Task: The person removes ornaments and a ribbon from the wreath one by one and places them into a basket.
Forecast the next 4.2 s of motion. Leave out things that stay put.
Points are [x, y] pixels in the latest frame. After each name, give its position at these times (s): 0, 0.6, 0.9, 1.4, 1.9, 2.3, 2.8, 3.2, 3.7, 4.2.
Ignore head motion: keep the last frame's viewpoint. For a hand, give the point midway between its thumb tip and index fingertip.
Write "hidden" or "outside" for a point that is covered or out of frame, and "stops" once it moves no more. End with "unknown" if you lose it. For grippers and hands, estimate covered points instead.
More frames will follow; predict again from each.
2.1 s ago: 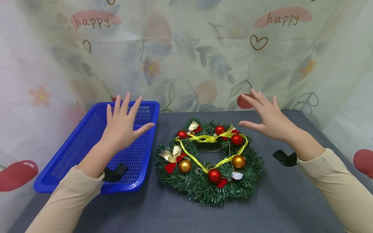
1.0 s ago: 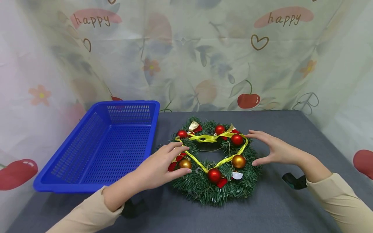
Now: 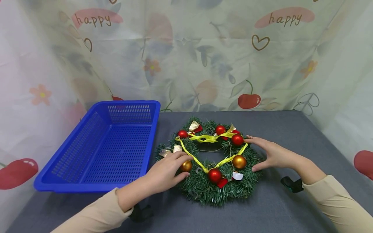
small gold ball ornament: [186, 166] [186, 166] [186, 166] [187, 164] [188, 161] [188, 158] [180, 149] [172, 143] [160, 135] [147, 127]
left hand: [192, 164] [191, 165] [191, 165] [192, 163] [192, 159] [192, 157] [184, 148] [176, 143] [164, 134] [151, 125]

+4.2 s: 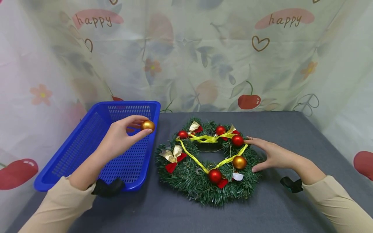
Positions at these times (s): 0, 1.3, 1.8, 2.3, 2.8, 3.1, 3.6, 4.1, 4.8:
small gold ball ornament: [148, 127] [137, 122] [136, 125] [136, 131] [138, 160] stops
left hand: [152, 125] [141, 120] [140, 125] [140, 130] [142, 130] [150, 127] [180, 148] [210, 173] [218, 174]

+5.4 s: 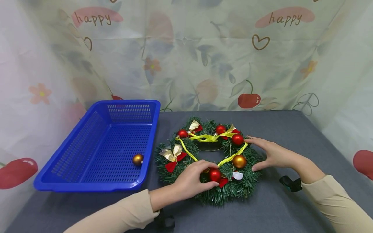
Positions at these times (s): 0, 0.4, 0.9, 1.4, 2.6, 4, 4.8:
large red ball ornament: [215, 175] [214, 175] [212, 173] [206, 168] [187, 152] [148, 123] [143, 126]
left hand: [217, 174] [217, 173] [215, 172] [210, 167] [191, 151] [153, 122] [148, 126]

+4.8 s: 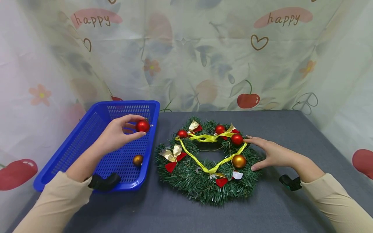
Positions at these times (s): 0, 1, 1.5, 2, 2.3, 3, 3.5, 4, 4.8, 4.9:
large red ball ornament: [143, 126] [141, 135] [139, 138] [142, 147] stops
left hand: [147, 126] [144, 135] [143, 138] [143, 140] [145, 137] [189, 154] [228, 166] [238, 161] stops

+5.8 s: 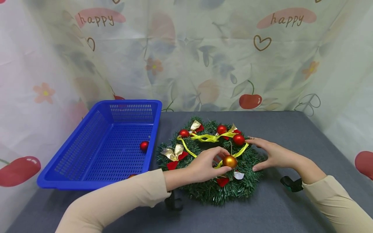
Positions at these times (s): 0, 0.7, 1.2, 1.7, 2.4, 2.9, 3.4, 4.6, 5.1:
large gold ball ornament: [230, 162] [220, 158] [213, 155] [203, 150] [188, 143] [176, 136] [159, 125] [143, 123] [140, 126]
left hand: [229, 161] [220, 157] [212, 154] [202, 149] [188, 143] [176, 136] [160, 125] [144, 123] [141, 126]

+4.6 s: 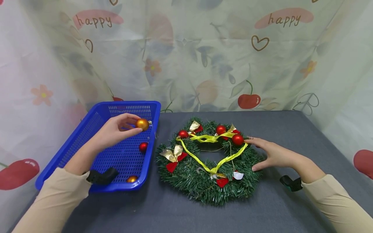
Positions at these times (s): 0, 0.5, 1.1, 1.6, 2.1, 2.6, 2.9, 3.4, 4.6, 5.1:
large gold ball ornament: [142, 124] [139, 127] [139, 133] [143, 140] [142, 151] [142, 151] [142, 151] hidden hidden hidden
left hand: [143, 125] [139, 127] [141, 134] [143, 135] [151, 126] [176, 125] [186, 125] [188, 127] [187, 131] [189, 128]

